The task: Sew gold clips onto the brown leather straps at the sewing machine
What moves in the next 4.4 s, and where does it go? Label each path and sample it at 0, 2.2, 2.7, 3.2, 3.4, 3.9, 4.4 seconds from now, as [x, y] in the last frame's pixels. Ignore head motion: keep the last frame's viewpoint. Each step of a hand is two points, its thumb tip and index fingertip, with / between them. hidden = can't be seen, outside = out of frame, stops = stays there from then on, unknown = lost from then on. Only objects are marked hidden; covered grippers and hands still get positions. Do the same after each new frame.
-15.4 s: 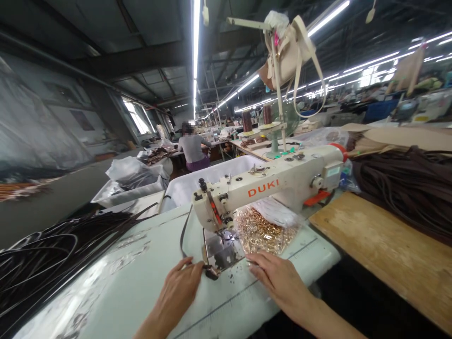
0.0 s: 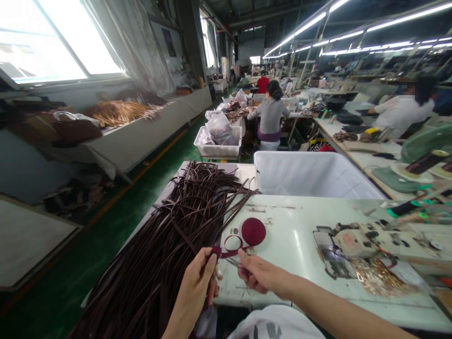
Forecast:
small thread snips: [239, 266] [265, 226] [270, 234] [247, 248] [245, 251] [247, 252] [251, 248]
maroon ribbon strip: [218, 251] [146, 285] [190, 282] [213, 295] [235, 266] [235, 263] [223, 275]
right hand: [240, 250]/[248, 278] [265, 245]/[271, 239] [271, 246]/[276, 243] [243, 263]/[254, 255] [243, 265]/[253, 253] [246, 269]/[251, 256] [255, 261]/[262, 249]

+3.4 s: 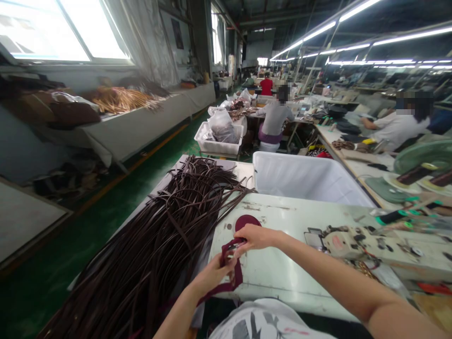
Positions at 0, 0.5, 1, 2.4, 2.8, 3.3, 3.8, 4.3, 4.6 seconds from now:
small thread snips: [238, 242] [239, 244] [244, 241] [252, 202] [249, 256] [239, 253] [249, 243] [248, 257] [249, 257]
maroon ribbon strip: [227, 256] [227, 253] [215, 264] [221, 234] [218, 238] [217, 248] [231, 259] [232, 271] [231, 272]
right hand: [236, 255]/[245, 245] [237, 260]/[243, 248] [247, 253]/[254, 242] [250, 205]/[250, 212] [246, 241]/[239, 268] [235, 238]/[235, 258] [246, 246]/[243, 259] [238, 267]/[244, 273] [234, 267]/[239, 275]

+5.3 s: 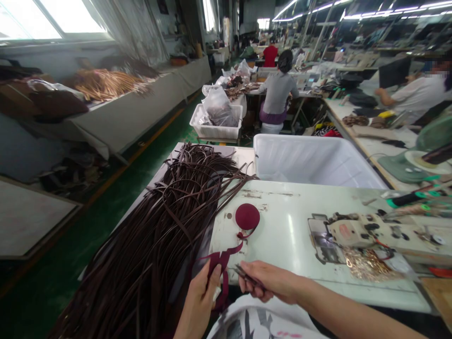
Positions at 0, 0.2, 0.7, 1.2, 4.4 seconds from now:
small thread snips: [246, 276] [240, 271] [241, 273] [241, 265] hidden
maroon ribbon strip: [218, 264] [219, 265] [221, 268] [228, 267] outside
left hand: [223, 269]/[227, 260] [223, 271]/[229, 264] [224, 269]/[230, 273] [231, 272]/[239, 279] outside
right hand: [242, 259]/[245, 291] [231, 255]/[236, 284] [231, 257]/[239, 282] [232, 252]/[241, 274] unknown

